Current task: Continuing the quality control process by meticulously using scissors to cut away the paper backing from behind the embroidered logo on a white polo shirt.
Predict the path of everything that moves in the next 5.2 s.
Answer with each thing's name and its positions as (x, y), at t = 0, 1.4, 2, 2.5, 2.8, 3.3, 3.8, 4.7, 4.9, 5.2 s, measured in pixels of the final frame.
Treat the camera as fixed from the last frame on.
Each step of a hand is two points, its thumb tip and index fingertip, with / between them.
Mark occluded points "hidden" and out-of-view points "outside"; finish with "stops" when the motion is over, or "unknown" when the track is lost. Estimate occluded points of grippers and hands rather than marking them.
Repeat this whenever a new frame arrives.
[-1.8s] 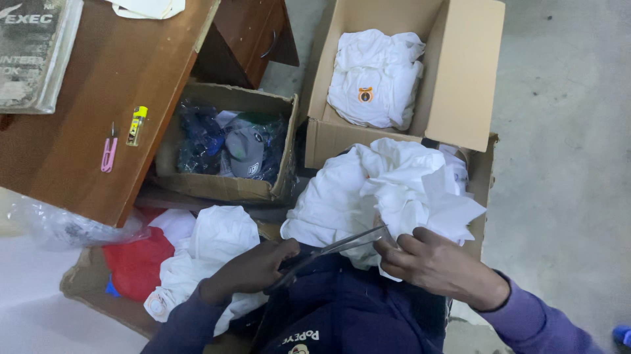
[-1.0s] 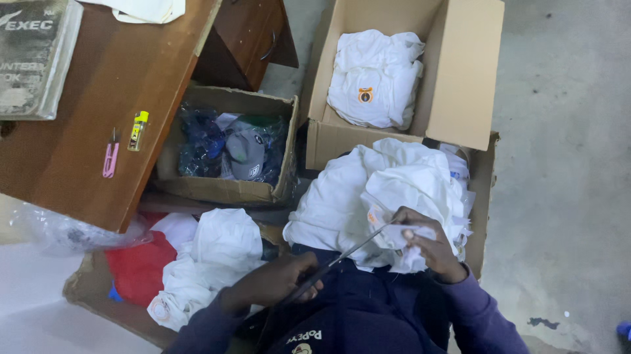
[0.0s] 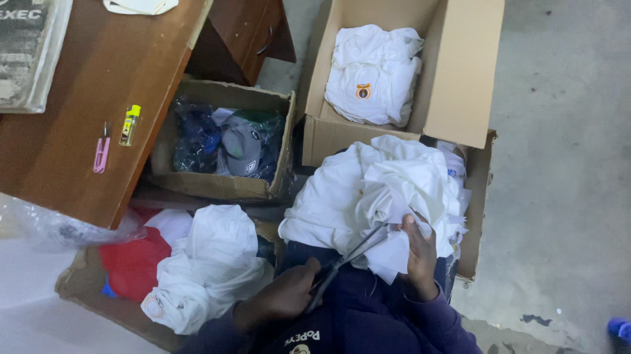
large black-handled scissors: (340, 263) (428, 185) (124, 253) (234, 208) (297, 183) (316, 181) (354, 185) (371, 198) (403, 223) (412, 239)
white polo shirt with orange logo: (402, 195) (406, 222) (150, 288) (198, 264) stops
white polo shirt with orange logo: (323, 202) (323, 202) (323, 202) (323, 202) (323, 202) (323, 202) (323, 202) (380, 216) (371, 215) (372, 213)
white backing paper scrap: (389, 251) (489, 274) (499, 243) (468, 237) (458, 229) (465, 214) (466, 206) stops
left hand: (322, 299)/(314, 281) (400, 204)/(397, 182) (115, 296)/(91, 284) (242, 224)/(229, 217) (296, 213)/(289, 199) (314, 212)/(307, 199) (359, 224)/(348, 209) (385, 241)/(381, 225) (404, 270)/(393, 255) (401, 287)/(398, 274)
right hand: (403, 237)/(410, 217) (516, 253)/(508, 250) (509, 225)/(514, 232) (458, 229)/(465, 228) (472, 229)/(481, 229) (489, 214)/(480, 216) (433, 214)/(433, 201) (386, 239)/(374, 237) (380, 237)/(371, 234) (377, 236)/(370, 231)

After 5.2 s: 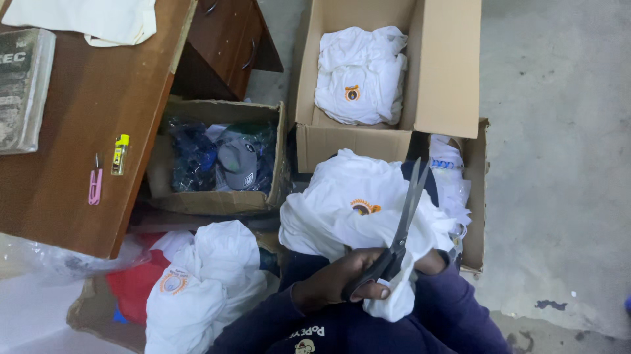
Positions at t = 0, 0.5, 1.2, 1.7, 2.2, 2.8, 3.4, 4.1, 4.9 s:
large black-handled scissors: (398, 246) (378, 226) (336, 197) (332, 202) (355, 179) (350, 226) (351, 240) (354, 254) (360, 253)
white backing paper scrap: hidden hidden (368, 207) (388, 208) (394, 196) (403, 178) (399, 187) (418, 197) (409, 216)
left hand: (390, 295)/(387, 282) (380, 272)/(381, 254) (370, 229)/(351, 208) (355, 228)/(342, 221) (367, 216)/(356, 202) (349, 264)/(343, 251) (343, 279)/(341, 270) (338, 289)/(332, 276) (356, 280)/(342, 268)
right hand: (370, 242)/(363, 238) (370, 249)/(366, 242) (391, 205)/(391, 208) (409, 175)/(398, 179) (419, 204)/(416, 206) (389, 186)/(392, 198) (399, 181)/(415, 198) (412, 212)/(414, 233) (398, 239)/(407, 257)

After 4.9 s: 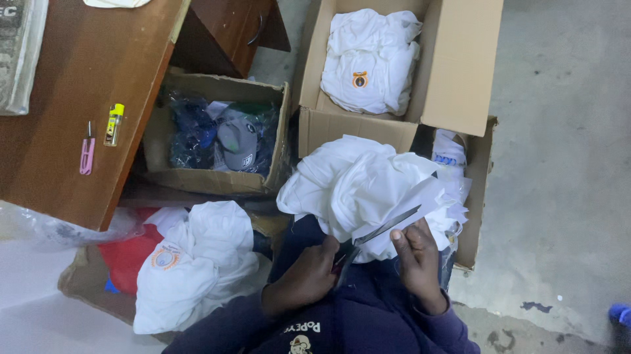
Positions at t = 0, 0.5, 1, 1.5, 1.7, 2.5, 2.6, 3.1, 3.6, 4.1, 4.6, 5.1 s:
large black-handled scissors: (356, 243) (361, 237) (348, 239) (331, 244) (338, 250) (343, 258) (341, 257) (340, 258) (325, 261) (326, 262) (339, 262) (346, 255)
white polo shirt with orange logo: (373, 200) (371, 197) (377, 203) (379, 205) (375, 202) (371, 208) (372, 208) (379, 216) (404, 217) (398, 214) (391, 215) (388, 211)
white backing paper scrap: (409, 208) (402, 221) (404, 228) (424, 233) (415, 233) (392, 251) (390, 253) (394, 262) (435, 249) (402, 263) (389, 265) (382, 265)
left hand: (349, 269)/(336, 256) (350, 269)/(341, 256) (310, 247)/(314, 243) (302, 268)/(301, 252) (305, 273)/(307, 258) (317, 284)/(312, 268) (322, 282)/(311, 271) (301, 261)/(308, 252) (299, 282)/(294, 268) (292, 281)/(295, 265) (303, 283)/(305, 266) (309, 274)/(311, 259)
right hand: (397, 231)/(403, 250) (383, 241)/(394, 260) (443, 212)/(405, 208) (415, 236)/(411, 223) (402, 247)/(399, 242) (376, 263)/(383, 247) (371, 265)/(376, 249) (413, 227)/(385, 222) (423, 244)/(442, 279) (383, 267)/(379, 261) (359, 270)/(358, 264) (369, 259)/(370, 243)

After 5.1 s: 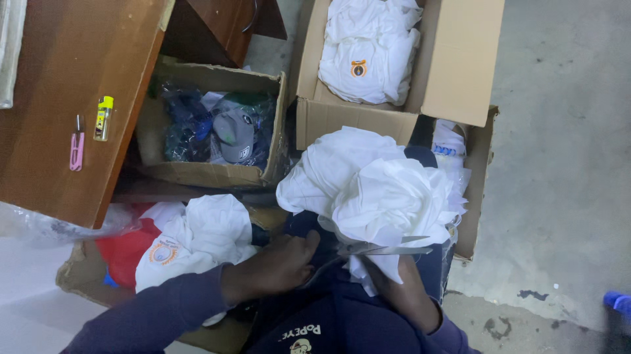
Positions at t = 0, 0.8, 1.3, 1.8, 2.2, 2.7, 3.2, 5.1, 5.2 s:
large black-handled scissors: (346, 250) (342, 252) (345, 253) (336, 250) (338, 252) (326, 247) (349, 222) hidden (138, 202)
white polo shirt with orange logo: (389, 205) (394, 208) (397, 212) (395, 208) (394, 207) (380, 196) (373, 197) (192, 250) (192, 250)
white backing paper scrap: (383, 260) (418, 231) (420, 241) (441, 236) (420, 240) (383, 230) (364, 235) (484, 205) (483, 195)
left hand: (309, 269)/(310, 253) (317, 281)/(313, 261) (321, 283)/(320, 267) (320, 278)/(317, 263) (318, 284)/(316, 267) (307, 286)/(298, 271) (335, 267)/(326, 250) unknown
right hand: (369, 253)/(370, 237) (428, 251)/(422, 219) (432, 243)/(427, 241) (396, 247)/(381, 234) (403, 226)/(401, 233) (390, 194)/(389, 188) (369, 212)/(365, 227) (513, 201)/(508, 201) (501, 190)/(489, 191)

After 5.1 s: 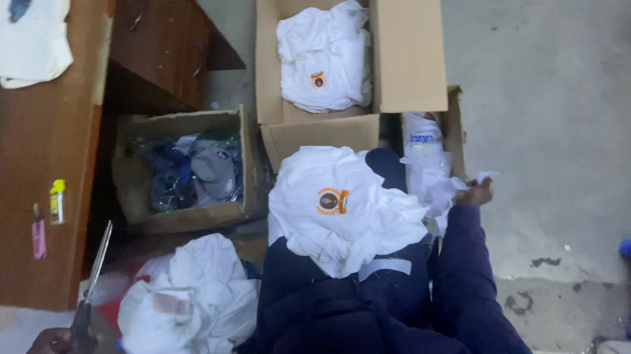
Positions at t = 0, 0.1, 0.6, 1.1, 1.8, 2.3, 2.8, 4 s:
large black-handled scissors: hidden (105, 278) (307, 184) (239, 213) (252, 208) (145, 202) (321, 252) (287, 255)
white polo shirt with orange logo: (337, 208) (337, 208) (334, 207) (333, 206) (365, 217) (297, 194) (345, 206) (352, 221)
white backing paper scrap: (458, 187) (455, 177) (422, 205) (422, 205) hidden hidden hidden hidden
right hand: (486, 175)/(481, 177) (471, 168)/(461, 171) (352, 189)/(358, 181) (310, 235)/(303, 231) (324, 302)/(324, 303) (332, 276)/(340, 274) (339, 246)/(336, 254) (409, 295)/(402, 301)

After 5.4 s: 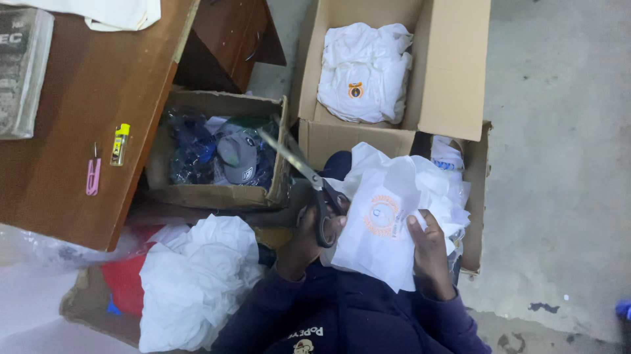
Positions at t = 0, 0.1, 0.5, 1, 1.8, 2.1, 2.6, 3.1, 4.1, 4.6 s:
large black-handled scissors: (315, 181) (326, 184) (334, 194) (367, 210) (320, 302) (326, 279) (327, 279) (331, 272) (342, 264) (345, 259)
white polo shirt with orange logo: (394, 206) (390, 207) (392, 208) (396, 207) (390, 211) (386, 208) (379, 208) stops
left hand: (353, 215)/(343, 200) (355, 223)/(344, 205) (350, 233)/(338, 220) (373, 245)/(362, 234) (309, 317)/(310, 298) (303, 315)/(306, 292) (307, 311)/(300, 292) (307, 305)/(301, 287) (331, 291)/(316, 277) (331, 291)/(320, 274)
right hand: (412, 212)/(407, 215) (408, 221)/(411, 220) (454, 221)/(463, 213) (381, 234)/(365, 239) (431, 218)/(419, 219) (414, 219)/(421, 239) (394, 235)/(399, 236) (394, 238)/(395, 233) (368, 260)/(400, 279) (368, 256)/(370, 252)

